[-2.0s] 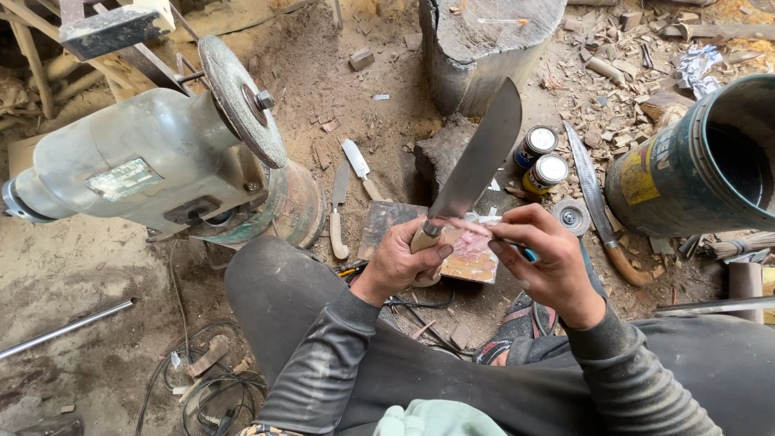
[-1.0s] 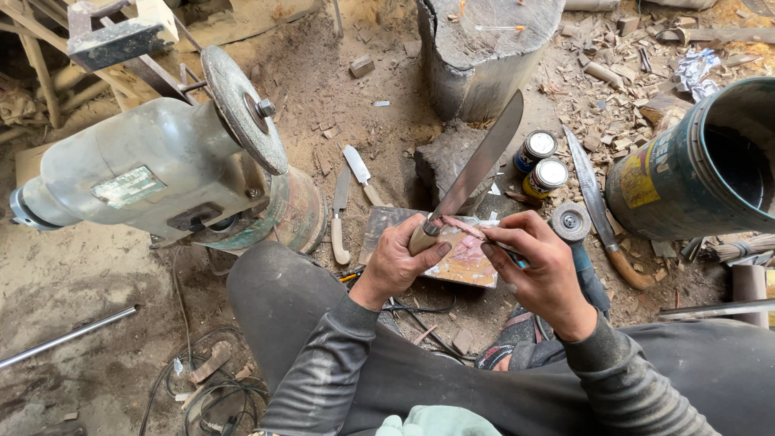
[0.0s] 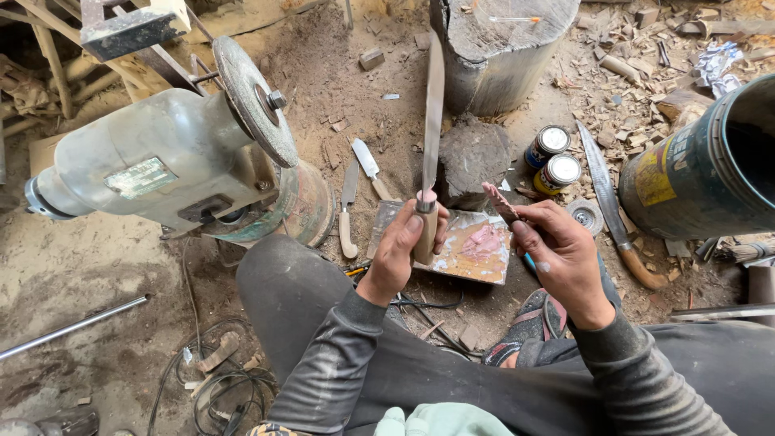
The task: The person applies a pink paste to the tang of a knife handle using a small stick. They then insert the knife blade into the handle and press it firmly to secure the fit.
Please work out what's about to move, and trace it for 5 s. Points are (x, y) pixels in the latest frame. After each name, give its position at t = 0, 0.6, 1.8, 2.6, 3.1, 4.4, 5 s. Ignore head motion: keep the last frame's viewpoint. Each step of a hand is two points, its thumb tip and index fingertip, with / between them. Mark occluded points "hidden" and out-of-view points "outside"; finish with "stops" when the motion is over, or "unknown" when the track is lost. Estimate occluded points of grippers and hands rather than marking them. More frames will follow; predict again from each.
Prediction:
large knife with pale wooden handle: (430, 157) (443, 150) (452, 153) (435, 155) (433, 148) (435, 155) (443, 156)
small applicator stick: (509, 212) (493, 218) (480, 256) (480, 256) (480, 256) hidden hidden
left hand: (419, 220)/(443, 215) (411, 217)/(437, 213) (444, 235)/(446, 206) (417, 223)/(435, 206) (418, 215)/(436, 196) (441, 230)/(450, 202) (443, 232)/(454, 207)
right hand: (517, 229)/(511, 214) (507, 232)/(500, 219) (476, 203)/(480, 185) (490, 203)/(489, 185) (476, 253)/(475, 245) (488, 228)/(463, 209) (465, 226)/(463, 206)

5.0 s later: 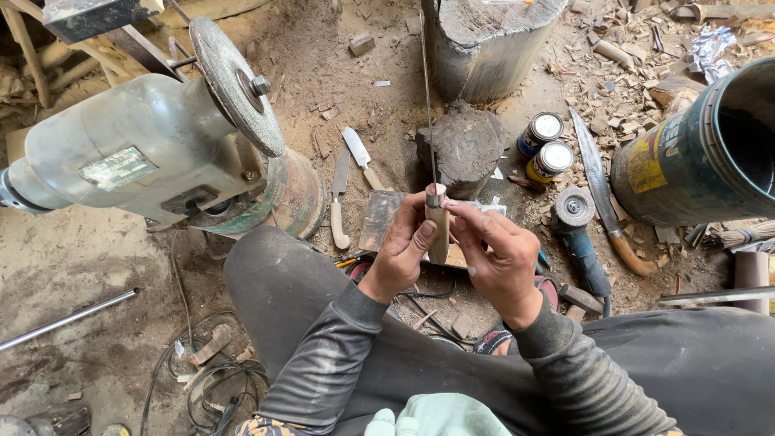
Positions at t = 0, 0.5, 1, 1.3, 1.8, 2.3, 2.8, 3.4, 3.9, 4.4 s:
large knife with pale wooden handle: (432, 148) (439, 148) (446, 151) (451, 154) (453, 154) (450, 141) (404, 133) (405, 145) (432, 154) (439, 159)
left hand: (432, 226)/(444, 199) (442, 231)/(446, 199) (448, 236)/(443, 202) (453, 235)/(443, 200) (458, 228)/(443, 199) (444, 214)/(433, 186) (391, 206)/(414, 193) (397, 213)/(423, 199) (419, 223)/(432, 198) (424, 226)/(433, 198)
right hand: (454, 219)/(451, 198) (465, 220)/(465, 192) (464, 227)/(461, 198) (469, 222)/(463, 203) (464, 221)/(459, 199) (463, 230)/(452, 213) (465, 238)/(456, 193) (453, 251)/(438, 195) (450, 250)/(447, 186) (449, 235)/(445, 186)

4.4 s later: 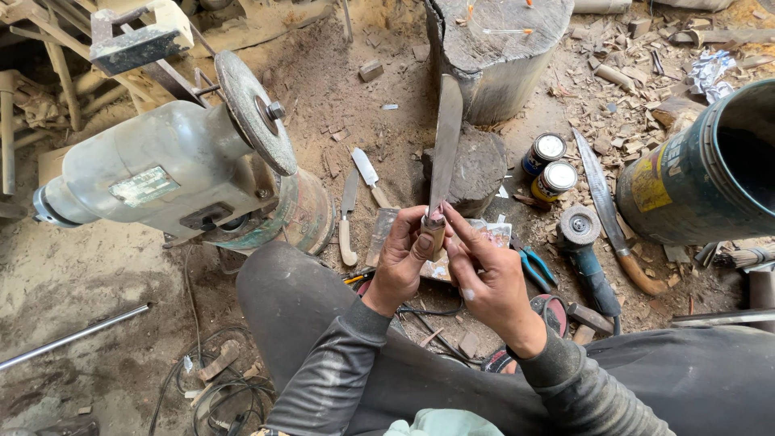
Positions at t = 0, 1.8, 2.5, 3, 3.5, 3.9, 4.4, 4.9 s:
large knife with pale wooden handle: (442, 176) (500, 166) (492, 193) (499, 196) (508, 202) (496, 191) (483, 192) (503, 198)
left hand: (427, 240)/(436, 213) (453, 217)/(486, 225) (441, 234)/(475, 241) (445, 239)/(476, 234) (451, 241)/(481, 242) (445, 236)/(477, 240) (475, 251)/(465, 227) (475, 252)/(461, 225)
right hand: (452, 249)/(448, 202) outside (468, 273)/(477, 220) (472, 269)/(481, 221) (477, 261)/(476, 225) (479, 262)/(486, 219) (507, 243)/(514, 218) (479, 245)/(478, 214)

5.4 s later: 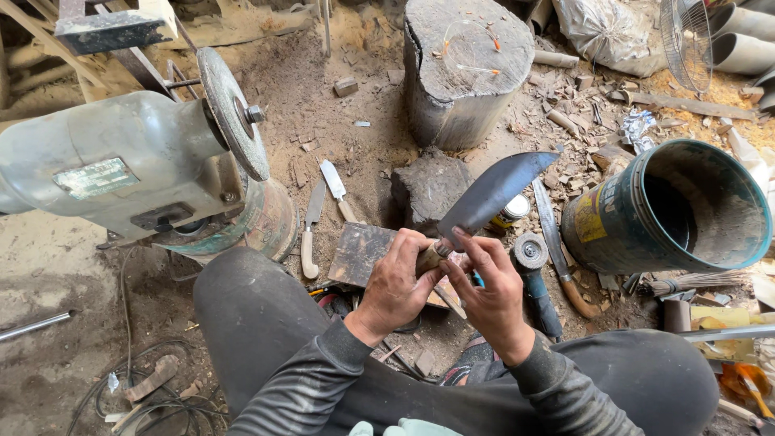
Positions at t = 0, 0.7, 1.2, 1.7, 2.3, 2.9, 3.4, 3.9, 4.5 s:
large knife with pale wooden handle: (472, 213) (453, 202) (455, 207) (465, 212) (464, 214) (604, 252) (600, 219) (619, 219) (501, 219)
left hand: (440, 270)/(432, 243) (444, 264)/(427, 244) (447, 263)/(427, 242) (447, 266)/(429, 243) (446, 264)/(434, 242) (552, 281)/(573, 278) (538, 234)/(543, 242) (477, 214)/(482, 224) (520, 148)/(519, 157)
right hand: (444, 264)/(451, 233) (436, 271)/(447, 235) (448, 270)/(459, 238) (448, 267)/(462, 237) (469, 263)/(485, 233) (745, 301)/(747, 254) (604, 269)/(560, 264) (646, 267)/(580, 261) (481, 291)/(486, 279)

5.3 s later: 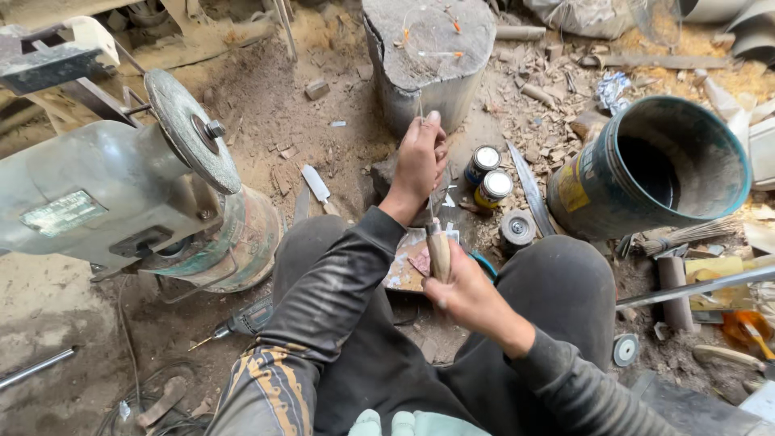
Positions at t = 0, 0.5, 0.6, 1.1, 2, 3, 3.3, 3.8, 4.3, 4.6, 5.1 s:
large knife with pale wooden handle: (432, 212) (463, 174) (466, 173) (427, 174) (464, 151) (480, 177) (485, 184) (475, 175) (440, 158) (442, 156) (454, 163)
left hand: (431, 107)/(437, 130) (414, 107)/(445, 134) (416, 110)/(446, 134) (427, 109)/(443, 113) (416, 151)/(472, 170) (458, 233)/(450, 201) (457, 234)/(455, 195) (453, 229)/(446, 198) (448, 219)/(422, 184) (444, 213)/(424, 185) (443, 213)/(420, 186)
right hand: (426, 278)/(425, 247) (506, 194)/(441, 209) (509, 193)/(445, 207) (448, 229)/(416, 226) (483, 217)/(446, 201) (453, 233)/(473, 193) (457, 230)/(471, 204) (452, 238)/(466, 215) (460, 234)/(464, 199) (449, 229)/(449, 190) (459, 221)/(444, 186)

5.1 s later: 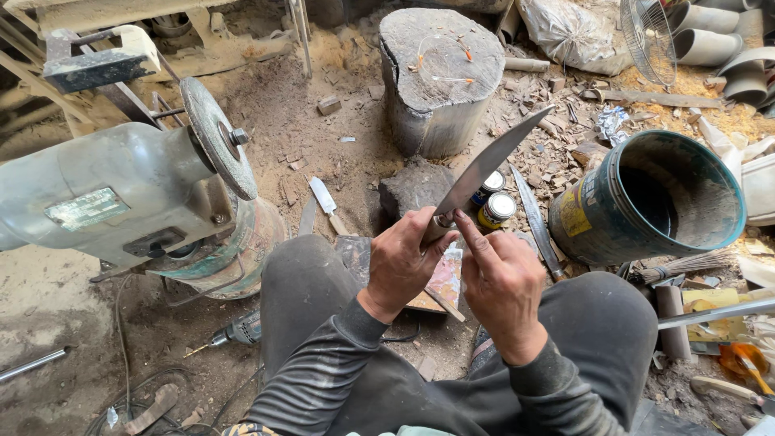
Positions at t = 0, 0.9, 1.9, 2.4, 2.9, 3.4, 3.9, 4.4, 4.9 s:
large knife with pale wooden handle: (467, 187) (419, 206) (430, 200) (442, 205) (437, 216) (429, 216) (419, 208) (383, 201) (393, 192)
left hand: (455, 234)/(434, 207) (430, 256)/(415, 239) (429, 255)/(417, 230) (433, 263)/(421, 230) (423, 276)/(411, 240) (425, 280)/(418, 245) (421, 276)/(419, 246) (377, 231)/(404, 229) (374, 202)/(416, 216)
right hand: (470, 242)/(459, 207) (663, 198)/(673, 214) (696, 199)/(715, 225) (433, 267)/(432, 231) (425, 264)/(424, 237) (426, 265)/(421, 240) (432, 265)/(427, 239) (414, 262)/(387, 263) (431, 228)/(395, 244)

